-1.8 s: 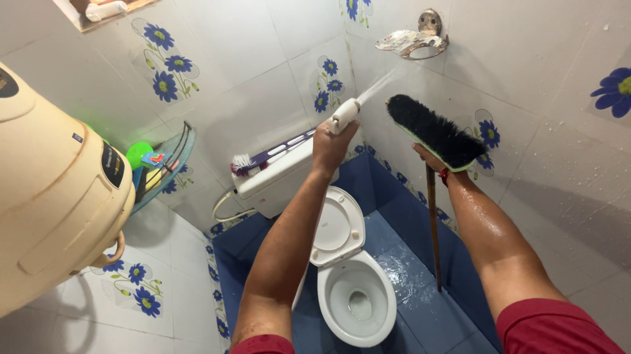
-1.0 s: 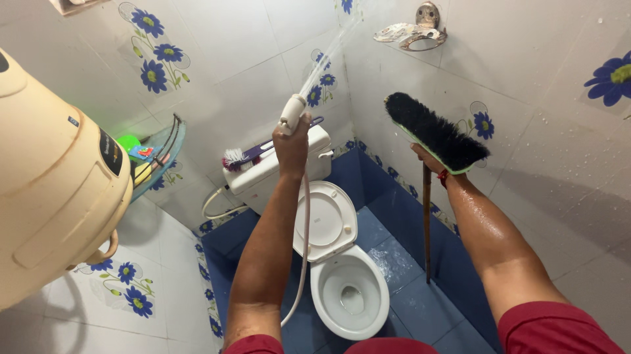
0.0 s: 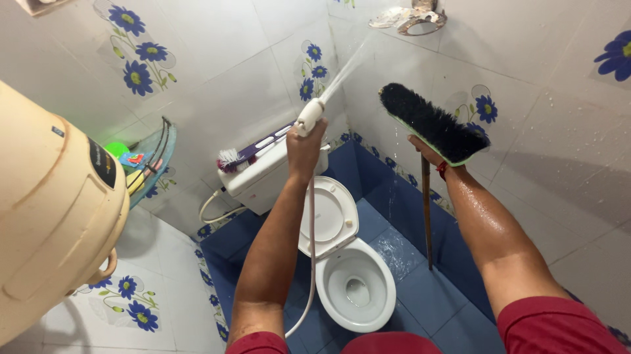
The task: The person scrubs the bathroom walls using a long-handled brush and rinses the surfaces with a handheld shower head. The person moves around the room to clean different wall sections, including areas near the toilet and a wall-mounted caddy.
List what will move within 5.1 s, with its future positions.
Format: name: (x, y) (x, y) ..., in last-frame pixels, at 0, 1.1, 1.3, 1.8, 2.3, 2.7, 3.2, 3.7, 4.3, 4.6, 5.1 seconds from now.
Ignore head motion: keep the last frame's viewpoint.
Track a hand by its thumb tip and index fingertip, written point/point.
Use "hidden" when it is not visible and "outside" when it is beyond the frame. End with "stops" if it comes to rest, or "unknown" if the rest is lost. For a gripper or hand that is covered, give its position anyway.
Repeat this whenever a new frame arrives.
white handheld sprayer with hose: (310, 116) (339, 102) (312, 87) (300, 112) (285, 158) (274, 196) (260, 254) (235, 302) outside outside outside
long-handled brush with black bristles: (434, 126) (430, 138) (439, 136) (435, 136) (419, 132) (415, 132) (395, 140) (375, 155) (343, 166) (336, 171) (314, 211)
left hand: (323, 120)/(323, 124) (349, 114)/(346, 110) (322, 100)/(320, 101) (307, 122)/(305, 123) (291, 167)/(290, 169) (284, 201)/(281, 205) (268, 254)/(268, 258) (244, 300)/(244, 305) outside outside outside
right hand: (408, 137)/(414, 136) (405, 147)/(410, 141) (412, 147)/(416, 138) (409, 149)/(413, 144) (393, 144)/(398, 144) (385, 147)/(388, 146) (374, 156)/(376, 152) (360, 173)/(358, 163) (337, 184)/(336, 180) (333, 192)/(335, 192) (306, 237)/(314, 239)

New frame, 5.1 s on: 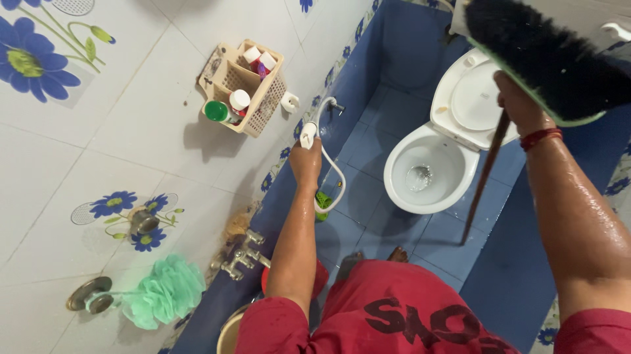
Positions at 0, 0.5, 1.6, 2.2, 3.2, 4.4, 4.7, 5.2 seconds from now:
white handheld sprayer with hose: (308, 136) (304, 115) (177, 223) (158, 226) (129, 224) (130, 191) (133, 167) (131, 169)
long-handled brush with black bristles: (544, 61) (486, 57) (336, 52) (197, 23) (184, 127) (218, 78) (216, 64) (206, 54)
left hand: (317, 138)/(313, 140) (312, 119)/(307, 121) (193, 209)/(202, 216) (173, 214)/(182, 220) (143, 213)/(153, 221) (143, 185)/(149, 185) (144, 165)/(149, 166) (142, 168)/(149, 169)
right hand: (497, 74)/(497, 85) (432, 70)/(433, 82) (313, 78)/(321, 90) (185, 82)/(192, 76) (169, 156)/(175, 143) (196, 111)/(195, 101) (199, 97)/(204, 97) (195, 94)/(198, 92)

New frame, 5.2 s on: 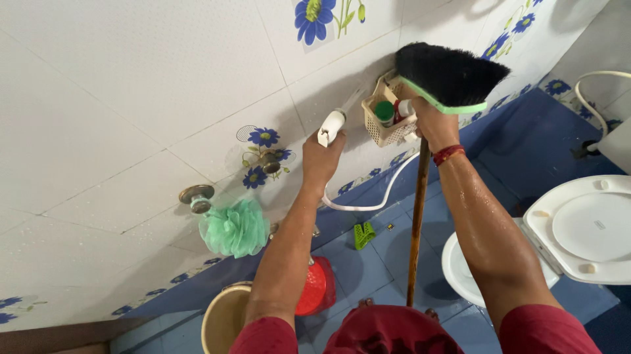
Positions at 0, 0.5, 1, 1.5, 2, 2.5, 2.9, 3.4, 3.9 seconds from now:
white handheld sprayer with hose: (330, 128) (327, 129) (323, 138) (339, 180) (358, 182) (353, 177) (364, 170) (382, 162) (377, 159)
long-handled brush with black bristles: (449, 79) (448, 78) (441, 80) (486, 173) (459, 145) (442, 152) (460, 144) (485, 149) (473, 144)
left hand: (342, 132)/(338, 135) (340, 134)/(335, 137) (335, 143)/(330, 143) (352, 184)/(348, 181) (368, 185)/(362, 181) (363, 180)/(357, 179) (373, 173)/(366, 171) (391, 167)/(384, 164) (386, 164)/(379, 165)
right hand: (414, 101)/(414, 102) (411, 100)/(411, 101) (409, 102)/(409, 105) (439, 177)/(441, 177) (427, 161)/(427, 169) (416, 165)/(419, 158) (428, 159)/(428, 163) (443, 171)/(443, 172) (441, 157)/(440, 162)

